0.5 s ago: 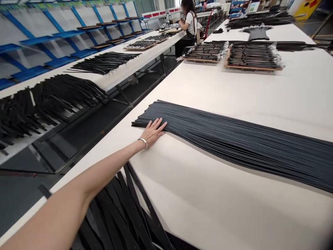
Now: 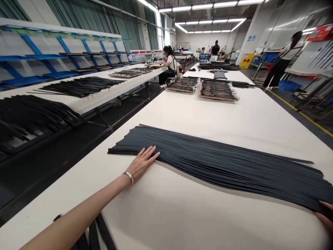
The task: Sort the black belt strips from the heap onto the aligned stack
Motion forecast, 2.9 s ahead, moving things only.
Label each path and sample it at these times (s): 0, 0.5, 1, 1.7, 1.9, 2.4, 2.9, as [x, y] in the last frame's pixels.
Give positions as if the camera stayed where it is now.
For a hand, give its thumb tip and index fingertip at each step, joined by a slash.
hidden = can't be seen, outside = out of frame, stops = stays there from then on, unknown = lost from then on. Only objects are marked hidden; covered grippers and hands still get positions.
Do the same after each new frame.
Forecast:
narrow bundle of aligned black belt strips: [208, 176] [210, 176] [208, 169] [204, 169] [204, 170] [207, 169] [208, 171]
left hand: [150, 159]/[159, 152] [180, 172]/[187, 162] [181, 165]/[196, 157] [135, 155]/[139, 149] [130, 155]/[133, 154] [131, 155]/[135, 150] [140, 154]/[142, 154]

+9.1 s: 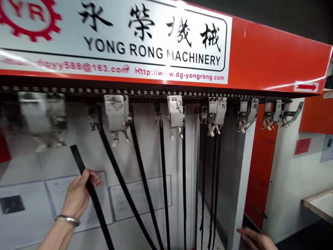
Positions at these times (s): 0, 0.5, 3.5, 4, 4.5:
small bunch of long black belt strips: [99, 208] [116, 194] hidden hidden outside
left hand: [91, 164]/[92, 173] [100, 157]/[105, 163] unknown

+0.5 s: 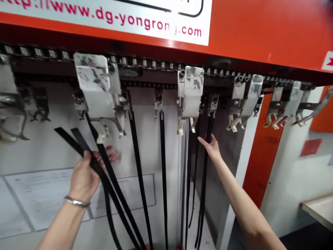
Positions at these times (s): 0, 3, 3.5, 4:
small bunch of long black belt strips: [112, 193] hidden outside outside

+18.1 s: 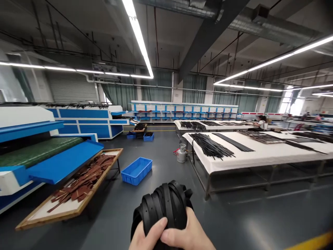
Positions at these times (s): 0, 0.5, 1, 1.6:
large bundle of black belt strips: [164, 207] [160, 133] [162, 121] [170, 114]
right hand: [168, 238]/[162, 207] [161, 132]/[159, 133] [162, 119]/[161, 119] [170, 113]/[170, 114]

